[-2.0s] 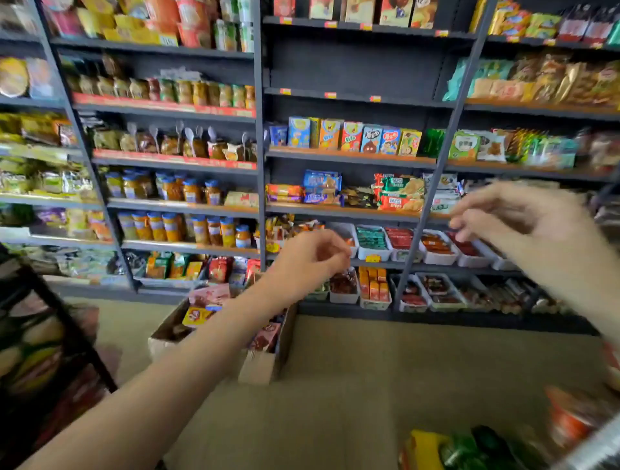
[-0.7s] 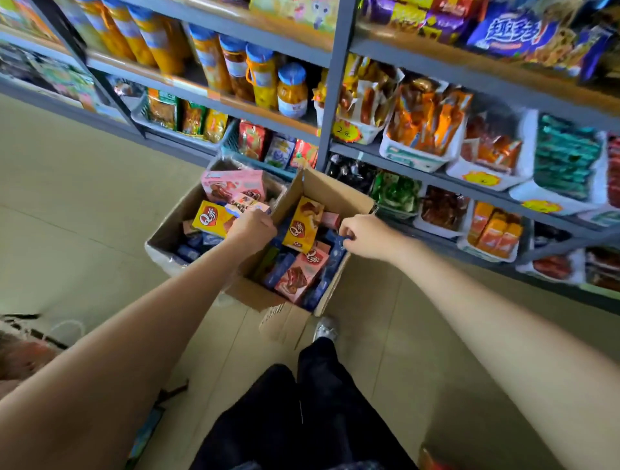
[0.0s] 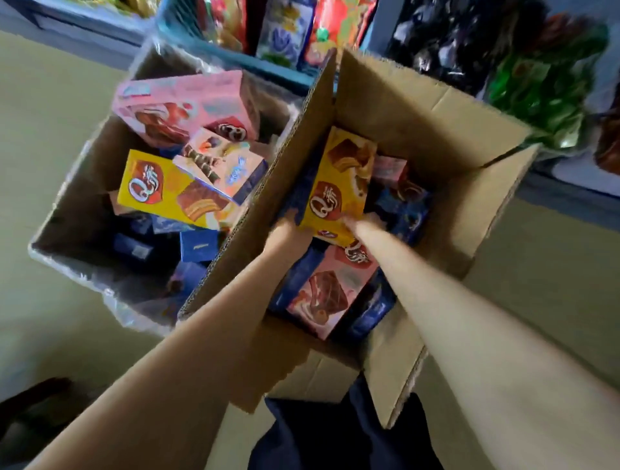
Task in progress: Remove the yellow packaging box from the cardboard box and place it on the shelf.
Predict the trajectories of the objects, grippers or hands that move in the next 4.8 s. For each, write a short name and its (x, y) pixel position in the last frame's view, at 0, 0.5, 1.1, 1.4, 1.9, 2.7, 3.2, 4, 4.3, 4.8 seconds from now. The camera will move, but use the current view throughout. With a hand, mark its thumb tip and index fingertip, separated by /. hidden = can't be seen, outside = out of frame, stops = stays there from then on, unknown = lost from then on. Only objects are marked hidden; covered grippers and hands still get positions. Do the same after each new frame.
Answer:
yellow Q-Ti cake box: (339, 185) (328, 179) (365, 210) hidden hidden hidden hidden hidden hidden hidden
left hand: (312, 224)/(301, 214) (317, 217)/(310, 225) (334, 212)/(325, 219) unknown
right hand: (336, 213)/(362, 218) (327, 194)/(351, 210) (362, 210)/(380, 210) unknown

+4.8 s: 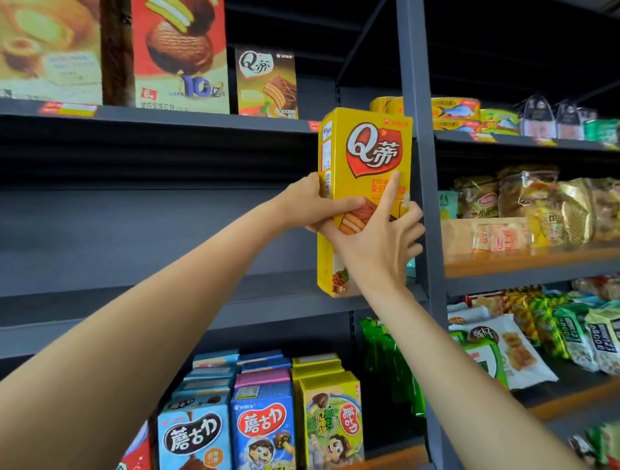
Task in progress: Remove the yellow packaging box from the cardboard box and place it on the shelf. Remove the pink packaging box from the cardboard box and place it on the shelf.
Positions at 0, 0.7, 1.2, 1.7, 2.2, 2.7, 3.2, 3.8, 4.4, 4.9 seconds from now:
yellow Q-Ti cake box: (364, 202) (339, 231) (321, 215) (319, 221) (320, 222) (317, 223) (317, 223) (305, 224) stops
left hand: (364, 198)/(342, 189) (335, 214)/(322, 227) (329, 213)/(310, 218) (305, 245)/(288, 202) (307, 258)/(317, 216) (316, 264)/(310, 251) (319, 268)/(308, 254) (125, 270)/(133, 267) unknown
right hand: (318, 215)/(402, 171) (305, 230)/(360, 188) (294, 230)/(343, 191) (327, 259)/(331, 202) (332, 257)/(330, 201) (318, 256)/(332, 232) (309, 265)/(320, 252) (146, 266)/(133, 271) unknown

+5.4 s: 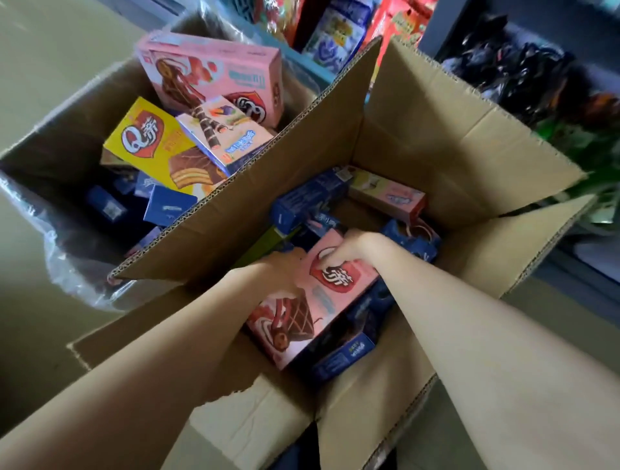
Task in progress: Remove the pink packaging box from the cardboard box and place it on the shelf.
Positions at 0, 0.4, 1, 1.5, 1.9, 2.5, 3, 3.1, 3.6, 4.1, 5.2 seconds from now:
left hand: (301, 290)/(301, 261) (383, 211)/(367, 164) unknown

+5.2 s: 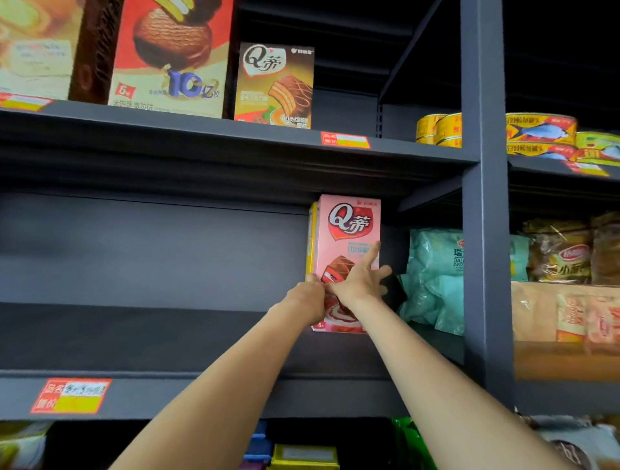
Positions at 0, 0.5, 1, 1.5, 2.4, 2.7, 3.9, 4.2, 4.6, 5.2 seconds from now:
pink Q-Ti cake box: (347, 264) (342, 251) stops
left hand: (315, 303)/(308, 284) (279, 306)/(279, 280) unknown
right hand: (317, 281)/(379, 242) (297, 265)/(331, 232) unknown

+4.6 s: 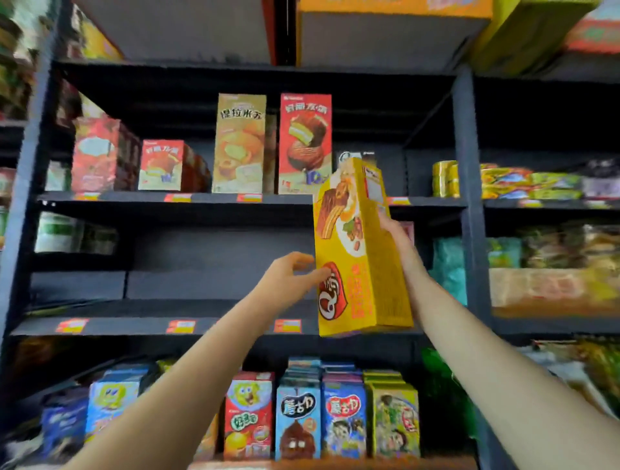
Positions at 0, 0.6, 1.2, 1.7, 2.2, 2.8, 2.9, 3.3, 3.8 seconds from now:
yellow Q-Ti cake box: (360, 248) (407, 257) (422, 266) (402, 262) stops
left hand: (330, 265)/(317, 256) (405, 273)/(390, 255) (401, 262)/(401, 266) (402, 290)/(390, 259) (388, 281)/(375, 262) (355, 266)/(342, 261) (327, 271)/(316, 266) outside outside
right hand: (377, 218)/(367, 222) (388, 255)/(427, 223) (402, 249)/(435, 226) (381, 248)/(417, 239) (383, 262)/(418, 244) (359, 260)/(368, 249) (333, 266)/(338, 255) outside outside

